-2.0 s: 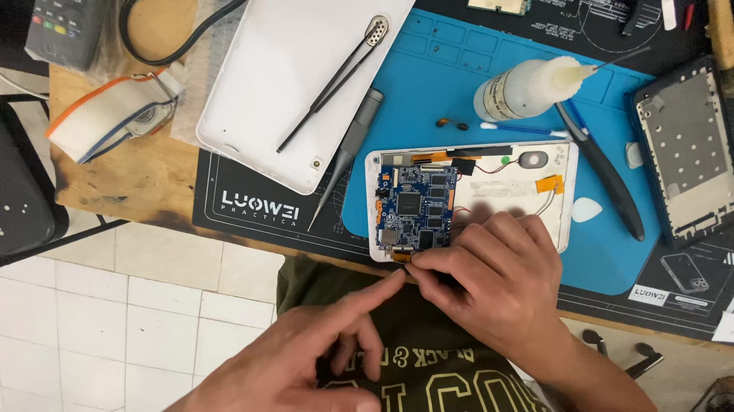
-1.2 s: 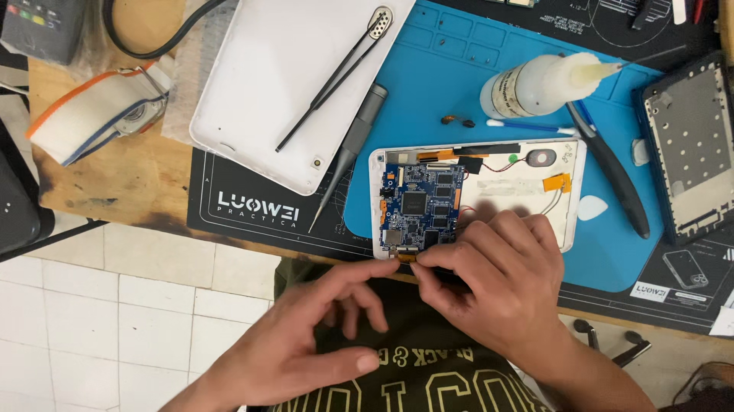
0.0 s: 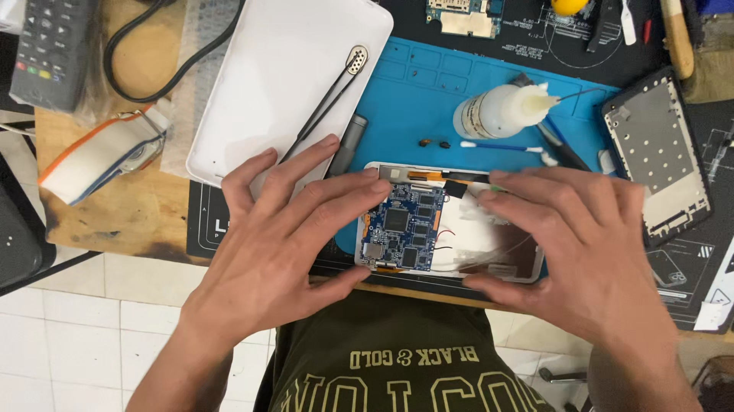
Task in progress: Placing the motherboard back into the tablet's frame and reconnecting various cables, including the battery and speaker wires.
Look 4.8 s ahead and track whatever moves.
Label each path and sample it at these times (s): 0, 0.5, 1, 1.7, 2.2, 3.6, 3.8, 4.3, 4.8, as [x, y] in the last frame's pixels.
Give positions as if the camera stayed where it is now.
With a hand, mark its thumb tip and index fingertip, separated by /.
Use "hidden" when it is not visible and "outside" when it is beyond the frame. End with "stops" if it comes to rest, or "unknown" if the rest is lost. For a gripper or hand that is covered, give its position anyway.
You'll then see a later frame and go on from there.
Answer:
left hand: [368, 269]/[382, 191] [382, 253]/[378, 193] [377, 256]/[381, 203] [385, 262]/[378, 228] [387, 261]/[376, 231] [387, 268]/[379, 251] stops
right hand: [465, 288]/[486, 199] [407, 276]/[435, 200] [386, 277]/[418, 207] [379, 283]/[415, 260] [383, 291]/[406, 262] [381, 279]/[401, 277] [382, 293]/[407, 283] stops

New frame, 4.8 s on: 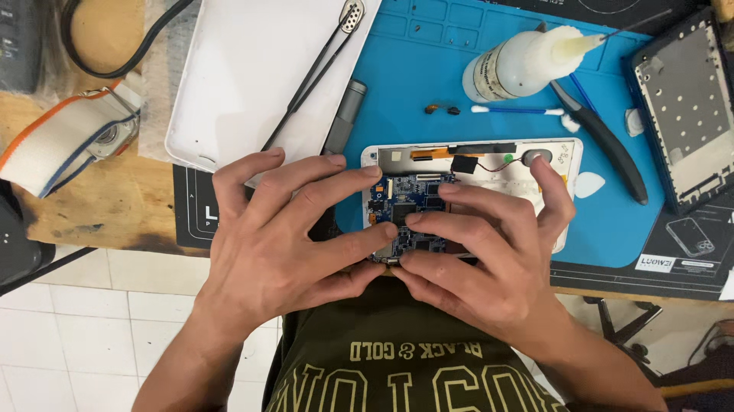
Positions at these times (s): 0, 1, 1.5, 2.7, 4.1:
blue tablet motherboard: [409, 217] [410, 218] [410, 216] [413, 222] [421, 227]
left hand: [393, 257]/[386, 237] [395, 255]/[386, 237] [397, 258]/[390, 230] [400, 269]/[390, 236] [400, 252]/[419, 199]
right hand: [391, 274]/[414, 268] [393, 271]/[413, 261] [393, 274]/[409, 232] [389, 273]/[408, 234] [391, 269]/[429, 221]

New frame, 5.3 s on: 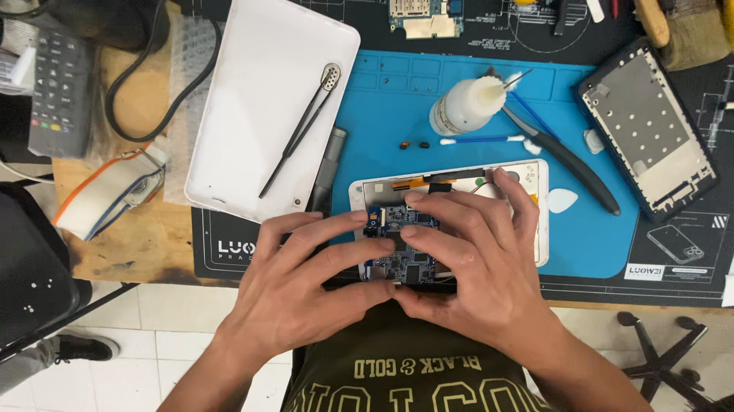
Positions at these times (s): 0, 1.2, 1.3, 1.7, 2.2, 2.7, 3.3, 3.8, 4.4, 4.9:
left hand: [396, 280]/[392, 290] [375, 280]/[390, 221] [376, 282]/[391, 222] [381, 280]/[390, 227] [380, 282]/[389, 219] [383, 282]/[386, 221] stops
right hand: [384, 276]/[407, 235] [380, 289]/[402, 236] [382, 285]/[404, 237] [381, 288]/[398, 236] [379, 288]/[398, 236] [378, 290]/[397, 237] [380, 292]/[394, 237] [380, 296]/[394, 239] [381, 287]/[393, 236] [378, 292]/[395, 235]

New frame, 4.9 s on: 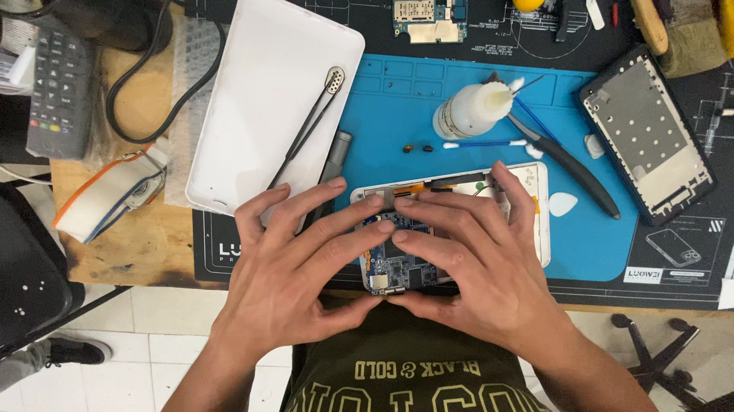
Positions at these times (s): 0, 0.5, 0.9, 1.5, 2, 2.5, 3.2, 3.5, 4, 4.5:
left hand: [385, 291]/[390, 227] [388, 289]/[388, 225] [390, 290]/[384, 226] [385, 282]/[387, 228] [385, 286]/[387, 225] [386, 283]/[389, 224] [388, 288]/[389, 225] [387, 290]/[388, 226] [396, 275]/[391, 277] [393, 290]/[387, 306]
right hand: [380, 296]/[398, 238] [390, 298]/[413, 295] [400, 295]/[403, 311] [399, 301]/[409, 299] [388, 300]/[397, 241] [383, 300]/[393, 243] [385, 300]/[398, 246] [384, 296]/[401, 242] [383, 293]/[406, 235] [387, 289]/[409, 234]

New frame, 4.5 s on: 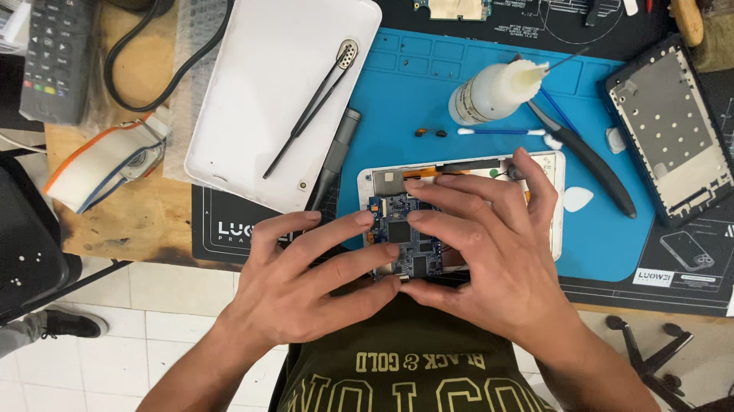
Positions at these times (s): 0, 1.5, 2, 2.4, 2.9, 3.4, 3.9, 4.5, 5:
left hand: [396, 277]/[389, 293] [389, 281]/[394, 291] [390, 280]/[398, 290] [391, 283]/[403, 288] [390, 279]/[399, 290] [382, 277]/[388, 258] [393, 284]/[391, 188] [389, 283]/[382, 186] [389, 290]/[370, 184]
right hand: [389, 276]/[415, 219] [395, 276]/[411, 224] [397, 269]/[414, 225] [396, 278]/[414, 223] [401, 278]/[417, 221] [405, 280]/[425, 219] [415, 287]/[420, 219] [421, 280]/[425, 209] [427, 279]/[429, 218]

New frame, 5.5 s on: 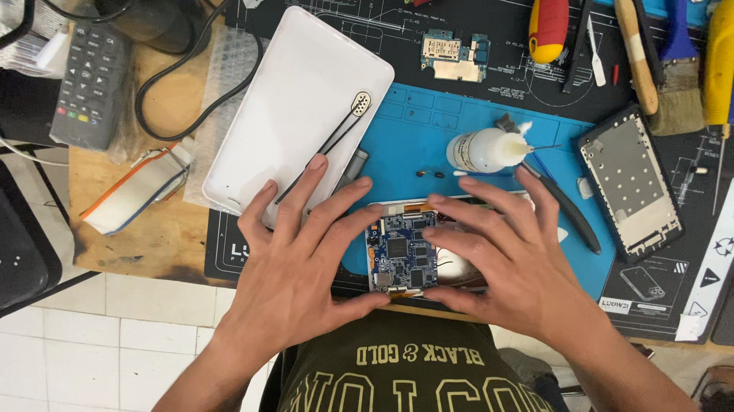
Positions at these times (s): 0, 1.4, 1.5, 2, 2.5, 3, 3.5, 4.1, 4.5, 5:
open white tablet frame: [450, 246] [471, 264] stops
blue tablet motherboard: [403, 252] [422, 259] stops
small camera module with orange flex cable: [430, 174] [430, 174] [430, 174] [431, 174] [420, 255] [430, 266] [507, 248] [414, 251] [412, 257] [417, 271]
left hand: [394, 300]/[379, 214] [431, 319]/[425, 240] [427, 240]/[412, 206] [431, 175]/[423, 187] [425, 258]/[415, 265] [429, 265]/[424, 273] [408, 277]/[403, 227] [410, 249]/[400, 224] [426, 258]/[412, 237] [421, 261]/[405, 269]
right hand: [418, 298]/[430, 240] [495, 247]/[519, 216] [504, 239]/[528, 202] [490, 238]/[511, 207] [443, 280]/[462, 251] [448, 283]/[455, 268] [508, 264]/[534, 260] [419, 264]/[436, 251] [421, 269]/[434, 259] [423, 276]/[437, 265]

